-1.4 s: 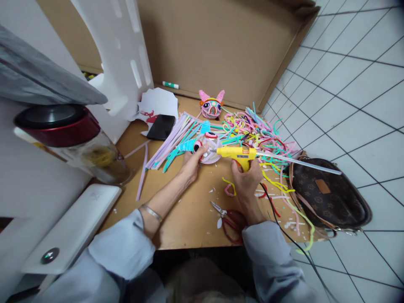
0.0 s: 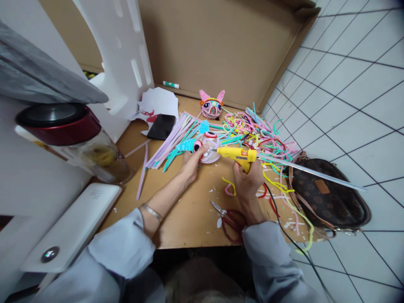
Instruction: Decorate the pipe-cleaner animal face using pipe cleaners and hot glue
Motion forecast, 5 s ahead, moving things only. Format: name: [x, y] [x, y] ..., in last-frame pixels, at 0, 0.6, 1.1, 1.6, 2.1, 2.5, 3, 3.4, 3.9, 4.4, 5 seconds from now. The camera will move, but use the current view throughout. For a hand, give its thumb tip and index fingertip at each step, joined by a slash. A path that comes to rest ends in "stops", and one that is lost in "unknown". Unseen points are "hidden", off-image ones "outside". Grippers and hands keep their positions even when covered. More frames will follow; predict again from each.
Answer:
pipe-cleaner animal face with blue ears: [206, 146] [206, 146] [206, 146] [206, 146] [206, 146] [210, 147] [213, 151] stops
yellow hot glue gun: [240, 155] [240, 155] [240, 155] [240, 156] [250, 153] [255, 165] [257, 174] [260, 177] stops
left hand: [211, 145]/[205, 146] [212, 145]/[205, 148] [211, 145]/[206, 145] [212, 145]/[206, 144] [211, 145]/[206, 144] [213, 148]/[207, 149] [216, 154]/[207, 153] stops
right hand: [239, 162]/[245, 162] [240, 162]/[245, 160] [241, 162]/[244, 161] [239, 163]/[242, 161] [245, 160]/[250, 160] [250, 171]/[256, 172] [251, 174]/[257, 177] [232, 152]/[234, 151] [220, 163]/[227, 159] stops

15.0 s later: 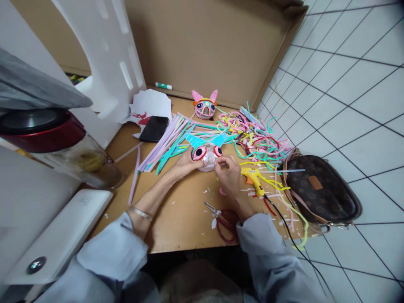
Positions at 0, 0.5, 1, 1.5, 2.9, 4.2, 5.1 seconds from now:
right hand: [216, 163]/[216, 164] [215, 162]/[225, 155] [214, 163]/[218, 155] [215, 163]/[212, 158] [216, 165]/[212, 156] [216, 163]/[226, 152] [215, 164]/[224, 150]

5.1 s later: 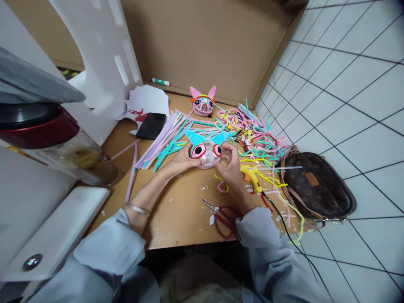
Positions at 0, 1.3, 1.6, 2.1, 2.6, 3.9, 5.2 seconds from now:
left hand: [204, 161]/[200, 146] [205, 164]/[201, 144] [206, 164]/[201, 141] [206, 166]/[199, 139] [207, 169]/[202, 142] [207, 169]/[202, 144] [212, 167]/[201, 144]

